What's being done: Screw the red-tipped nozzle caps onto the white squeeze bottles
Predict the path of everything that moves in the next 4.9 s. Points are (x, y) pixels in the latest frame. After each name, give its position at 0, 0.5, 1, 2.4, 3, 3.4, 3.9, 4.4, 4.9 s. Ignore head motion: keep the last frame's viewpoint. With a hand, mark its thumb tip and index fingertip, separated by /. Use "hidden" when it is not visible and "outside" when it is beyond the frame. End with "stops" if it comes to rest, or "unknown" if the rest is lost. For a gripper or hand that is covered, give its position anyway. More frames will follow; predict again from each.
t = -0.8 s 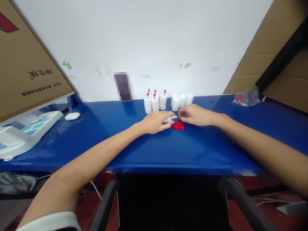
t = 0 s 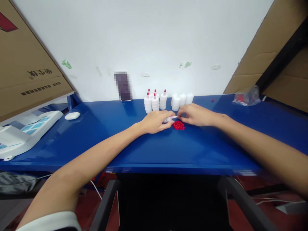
small red nozzle tip: hidden (179, 116) (176, 114) (171, 115) (172, 115) hidden hidden hidden hidden
left hand: (173, 122)/(174, 119) (173, 122)/(175, 118) (172, 120)/(173, 115) (169, 119)/(169, 117) (169, 120)/(167, 120) (170, 122)/(169, 122) (169, 123)/(169, 123) (171, 120)/(168, 120) (172, 119)/(170, 117)
right hand: (181, 119)/(178, 120) (183, 120)/(178, 120) (176, 115)/(179, 117) (183, 103)/(186, 104) (171, 118)/(174, 120) (171, 119)/(178, 122) (171, 120)/(178, 122) (171, 116)/(178, 121) (173, 112)/(182, 121)

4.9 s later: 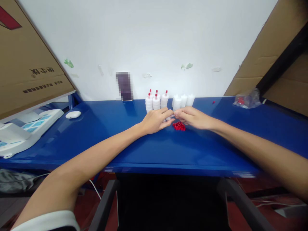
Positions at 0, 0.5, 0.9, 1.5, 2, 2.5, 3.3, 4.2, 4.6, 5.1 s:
left hand: (172, 120)/(171, 118) (168, 118)/(170, 116) (170, 119)/(171, 117) (171, 121)/(169, 121) (171, 121)/(170, 121) (171, 121)/(169, 121) (172, 124)/(168, 121) (170, 123)/(170, 124) (170, 124)/(171, 124) (172, 124)/(172, 120)
right hand: (174, 113)/(182, 122) (174, 109)/(185, 119) (182, 116)/(187, 119) (184, 120)/(189, 123) (184, 123)/(184, 122) (184, 124)/(184, 124) (180, 122)/(182, 123) (182, 122)/(183, 124) (187, 125)/(189, 125) (187, 124)/(190, 126)

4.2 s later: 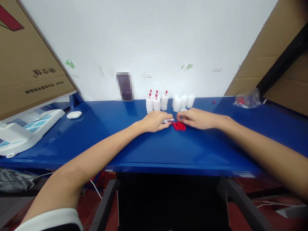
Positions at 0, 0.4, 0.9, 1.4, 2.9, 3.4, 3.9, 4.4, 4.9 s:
small red nozzle tip: hidden (186, 121) (187, 120) hidden (173, 116) hidden hidden hidden hidden
left hand: (170, 123)/(170, 124) (171, 124)/(172, 124) (172, 124)/(172, 120) (173, 122)/(173, 108) (172, 121)/(170, 120) (173, 120)/(171, 120) (169, 123)/(176, 122) stops
right hand: (182, 122)/(183, 124) (187, 126)/(189, 125) (187, 124)/(190, 126) (173, 113)/(177, 118) (170, 120)/(176, 121) (174, 113)/(184, 120) (179, 115)/(180, 117) (178, 116)/(178, 119) (180, 118)/(179, 121)

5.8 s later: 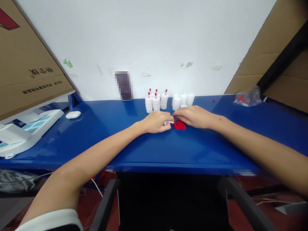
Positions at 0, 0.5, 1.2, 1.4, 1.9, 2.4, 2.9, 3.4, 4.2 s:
white nozzle caps: (168, 123) (167, 121) (167, 122) (167, 121) (167, 122) (167, 123) (167, 126) (166, 123) (170, 113)
left hand: (168, 124)/(171, 125) (168, 123)/(170, 123) (168, 123)/(170, 123) (168, 123)/(170, 124) (168, 124)/(170, 125) (168, 125)/(169, 127) (167, 128)/(171, 131) (167, 125)/(169, 127) (171, 116)/(170, 107)
right hand: (178, 117)/(174, 120) (179, 118)/(175, 121) (181, 118)/(177, 122) (180, 118)/(176, 122) (180, 118)/(176, 122) (180, 118)/(176, 123) (180, 119)/(177, 124) (182, 117)/(177, 121) (174, 111)/(178, 115)

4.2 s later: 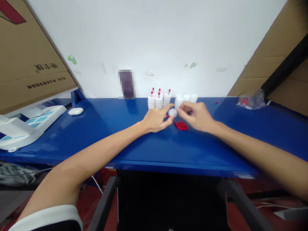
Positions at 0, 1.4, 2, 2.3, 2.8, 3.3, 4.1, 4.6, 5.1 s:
white nozzle caps: (172, 113) hidden hidden hidden (169, 119) (169, 121) (169, 121) hidden hidden
left hand: (173, 116)/(173, 107) (172, 115)/(170, 121) (172, 117)/(170, 122) (173, 120)/(168, 125) (174, 118)/(165, 124) (175, 121)/(169, 126) stops
right hand: (177, 111)/(181, 115) (172, 122)/(174, 119) (174, 119)/(179, 123) (174, 123)/(181, 126) (179, 110)/(189, 117) (184, 119)/(185, 120) (184, 120)/(176, 122) (183, 117)/(180, 117) (184, 119)/(180, 120)

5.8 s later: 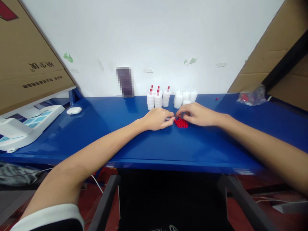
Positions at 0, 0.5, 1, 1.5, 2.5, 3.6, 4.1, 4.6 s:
right hand: (184, 117)/(175, 119) (183, 119)/(177, 120) (183, 116)/(182, 115) (184, 115)/(182, 115) (183, 115)/(179, 117) (182, 115)/(175, 114) stops

